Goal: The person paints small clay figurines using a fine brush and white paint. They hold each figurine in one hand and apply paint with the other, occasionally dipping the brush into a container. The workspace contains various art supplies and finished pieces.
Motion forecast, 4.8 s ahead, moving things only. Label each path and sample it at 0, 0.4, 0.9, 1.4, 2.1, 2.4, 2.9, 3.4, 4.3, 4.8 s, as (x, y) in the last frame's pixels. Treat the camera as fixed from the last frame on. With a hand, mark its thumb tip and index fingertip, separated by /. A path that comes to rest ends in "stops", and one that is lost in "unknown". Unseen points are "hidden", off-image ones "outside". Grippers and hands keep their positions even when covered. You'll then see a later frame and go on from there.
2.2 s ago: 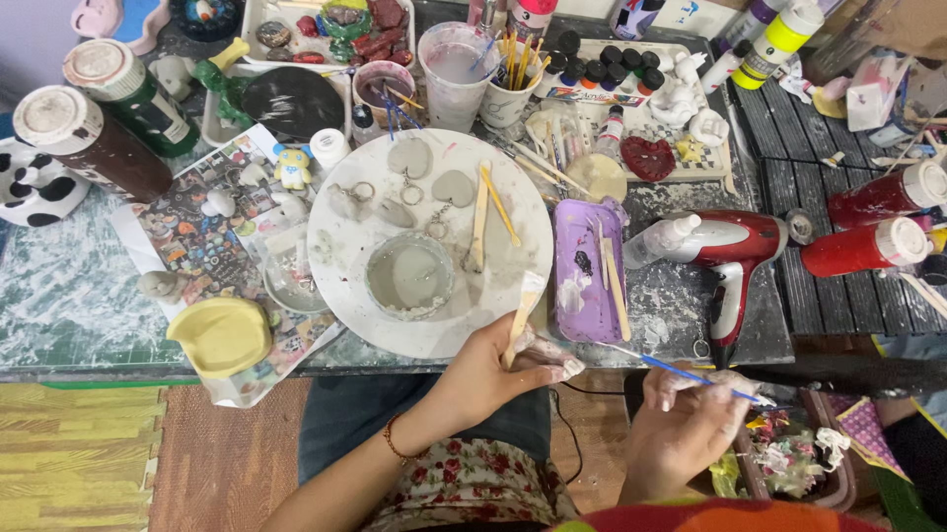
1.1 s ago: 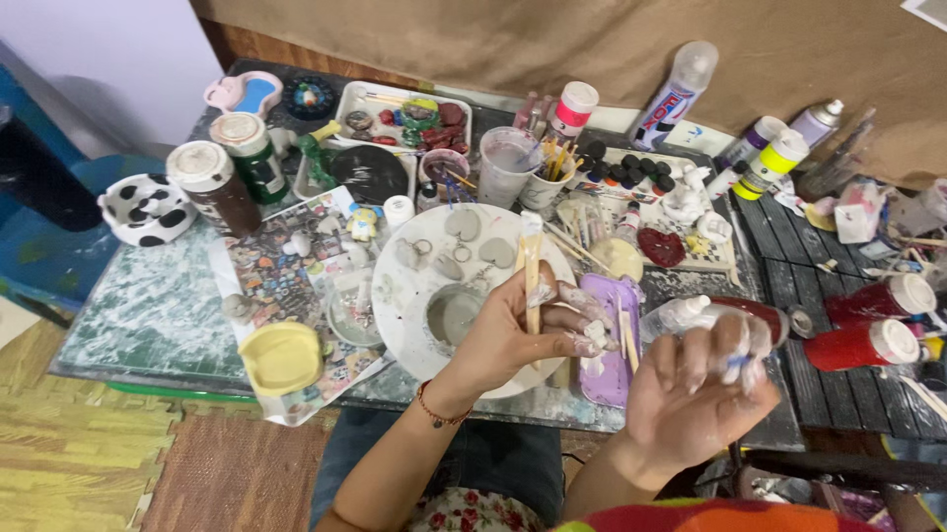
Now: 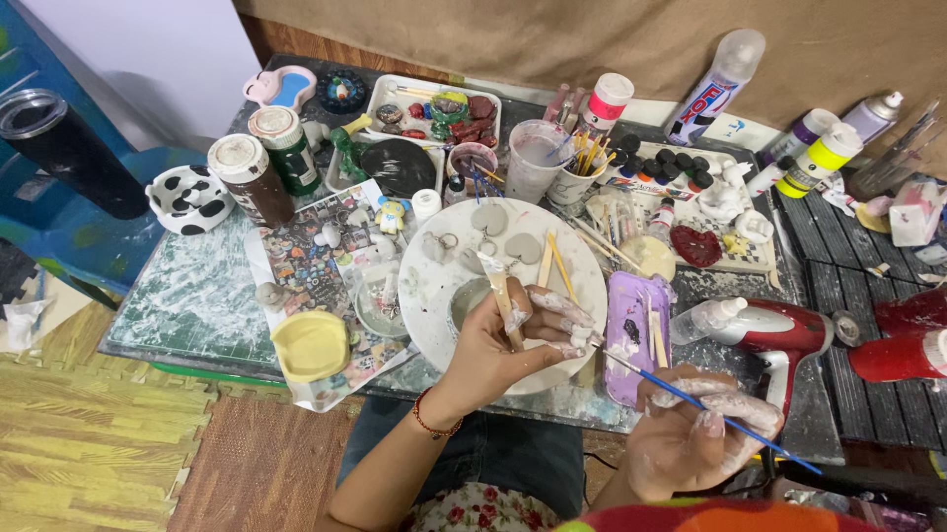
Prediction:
fine blue paintbrush: (701, 405) (700, 412) (707, 426) (709, 423) (713, 426) (706, 428) (702, 435) (700, 426) (708, 422) (700, 432)
left hand: (561, 353)/(536, 313) (562, 360)/(527, 321) (561, 364)/(532, 322) (561, 364)/(527, 325) (559, 363)/(527, 325) (561, 363)/(527, 325) (557, 363)/(528, 321) (556, 363)/(528, 322) (557, 361)/(523, 329) (556, 360)/(526, 321)
right hand: (714, 409)/(727, 398) (707, 413)/(721, 394) (706, 422)/(721, 416) (711, 421)/(739, 410) (722, 421)/(731, 416) (713, 430)/(720, 419) (703, 431)/(719, 425) (702, 424)/(715, 420) (707, 414)/(725, 419) (695, 427)/(717, 421)

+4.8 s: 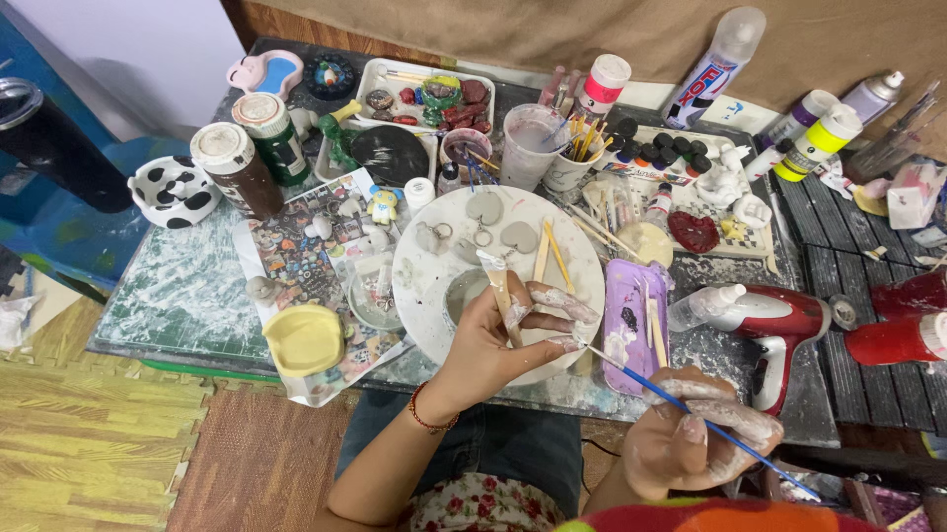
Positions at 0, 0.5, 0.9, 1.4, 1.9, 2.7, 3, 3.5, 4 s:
fine blue paintbrush: (701, 420) (706, 423) (711, 417) (707, 397) (711, 394) (710, 408) (704, 403) (714, 414) (705, 400)
right hand: (697, 415)/(718, 408) (711, 418)/(720, 414) (716, 413)/(729, 409) (702, 390)/(734, 375) (709, 391)/(734, 391) (715, 405)/(719, 408) (705, 399)/(717, 402) (713, 404)/(727, 404) (700, 392)/(721, 391)

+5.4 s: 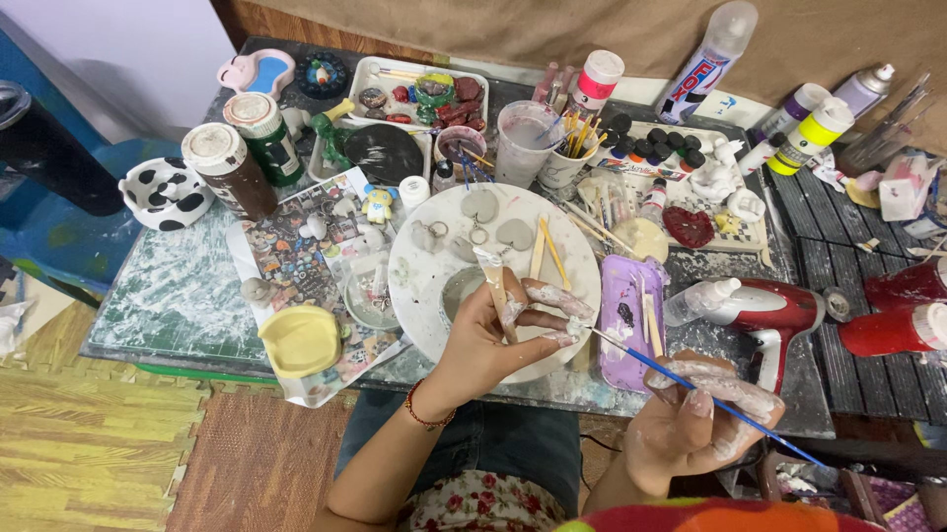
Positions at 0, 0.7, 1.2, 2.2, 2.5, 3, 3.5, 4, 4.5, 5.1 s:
flat wooden-handled brush: (499, 296) (496, 294) (498, 294) (496, 293) (495, 291) (500, 302) (501, 303) (514, 312) (523, 319) (522, 317)
left hand: (553, 343)/(522, 308) (550, 345)/(521, 305) (551, 347)/(519, 306) (550, 343)/(521, 304) (550, 340)/(519, 301) (556, 335)/(525, 311) (556, 335)/(527, 314) (560, 325)/(552, 294) (565, 324)/(550, 307) (565, 324)/(559, 293)

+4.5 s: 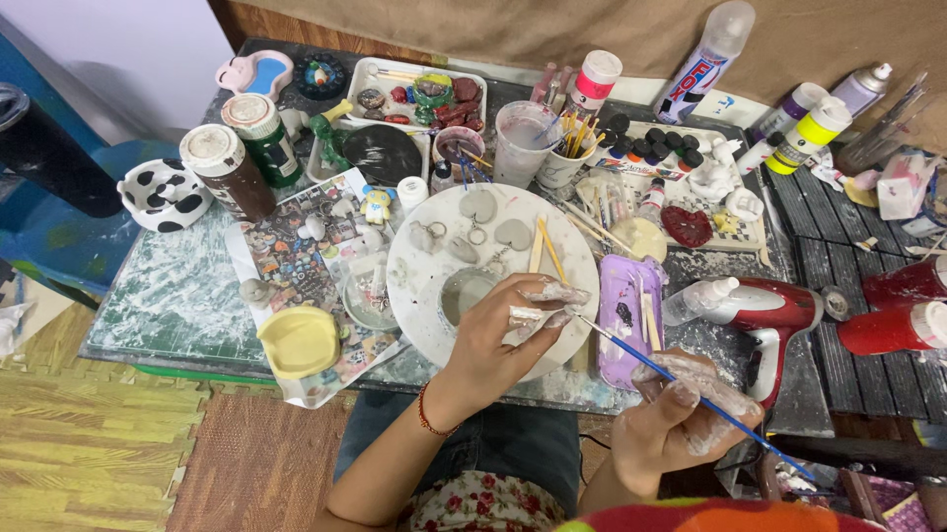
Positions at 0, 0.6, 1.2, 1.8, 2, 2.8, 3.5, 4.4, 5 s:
fine blue paintbrush: (690, 393) (694, 395) (701, 391) (712, 401) (701, 389) (687, 395) (696, 389) (709, 387) (689, 391)
flat wooden-handled brush: (521, 319) (520, 317) (523, 314) (504, 298) (501, 295) (497, 293) (499, 296) (499, 289) (506, 297)
left hand: (563, 324)/(547, 306) (563, 324)/(556, 293) (566, 327)/(558, 297) (556, 334)/(527, 308) (555, 336)/(525, 303) (554, 337)/(526, 298) (552, 336)/(533, 298) (550, 342)/(536, 292) (561, 332)/(545, 285)
right hand: (691, 385)/(715, 378) (694, 385)/(719, 381) (700, 380)/(715, 382) (718, 390)/(736, 390) (700, 384)/(720, 382) (699, 394)/(698, 388) (699, 384)/(700, 381) (721, 377)/(723, 376) (693, 385)/(702, 381)

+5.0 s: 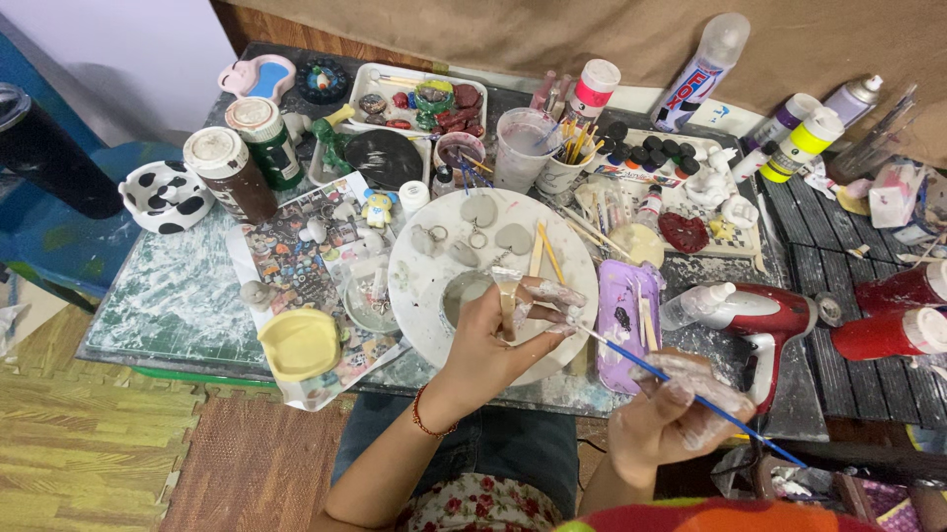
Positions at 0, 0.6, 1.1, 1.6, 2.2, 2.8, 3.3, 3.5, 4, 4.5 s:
fine blue paintbrush: (688, 393) (705, 384) (701, 375) (697, 393) (663, 407) (696, 341) (702, 352) (753, 432) (669, 411) (739, 425)
flat wooden-handled brush: (507, 300) (510, 302) (514, 307) (525, 310) (527, 308) (567, 307) (568, 307) (586, 316) (586, 315) (535, 307)
small white clay figurine: (574, 316) (578, 313) (578, 314) (579, 312) (579, 312) (597, 321) (616, 339) (621, 350) (610, 339) (596, 335)
left hand: (562, 334)/(547, 288) (560, 332)/(546, 284) (563, 331)/(553, 292) (563, 329)/(553, 290) (568, 330)/(556, 290) (591, 333)/(573, 301) (604, 351)/(593, 306) (612, 366)/(597, 327) (604, 358)/(588, 307) (584, 353)/(576, 306)
right hand: (692, 386)/(700, 383) (710, 378)/(728, 370) (706, 369)/(713, 369) (700, 378)/(703, 382) (659, 414)/(709, 422) (687, 336)/(692, 344) (711, 342)/(709, 344) (767, 440)/(772, 426) (672, 405)/(696, 414) (763, 430)/(753, 416)

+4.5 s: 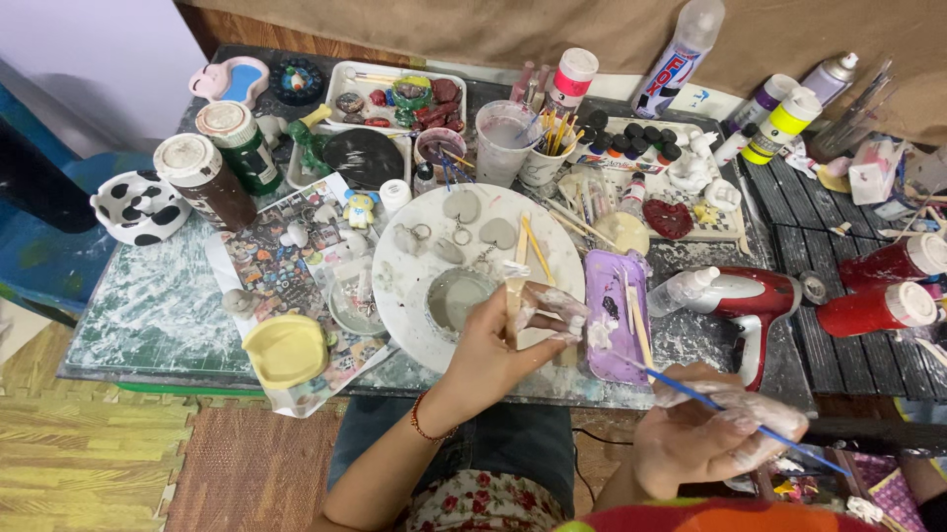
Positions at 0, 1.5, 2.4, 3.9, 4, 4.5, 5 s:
fine blue paintbrush: (719, 408) (687, 411) (694, 405) (677, 413) (666, 411) (650, 411) (639, 416)
right hand: (743, 411)/(733, 398) (695, 404)/(702, 403) (710, 401)/(711, 391) (703, 426)/(739, 413) (690, 437)/(740, 443) (677, 427)/(714, 416) (667, 437)/(727, 447)

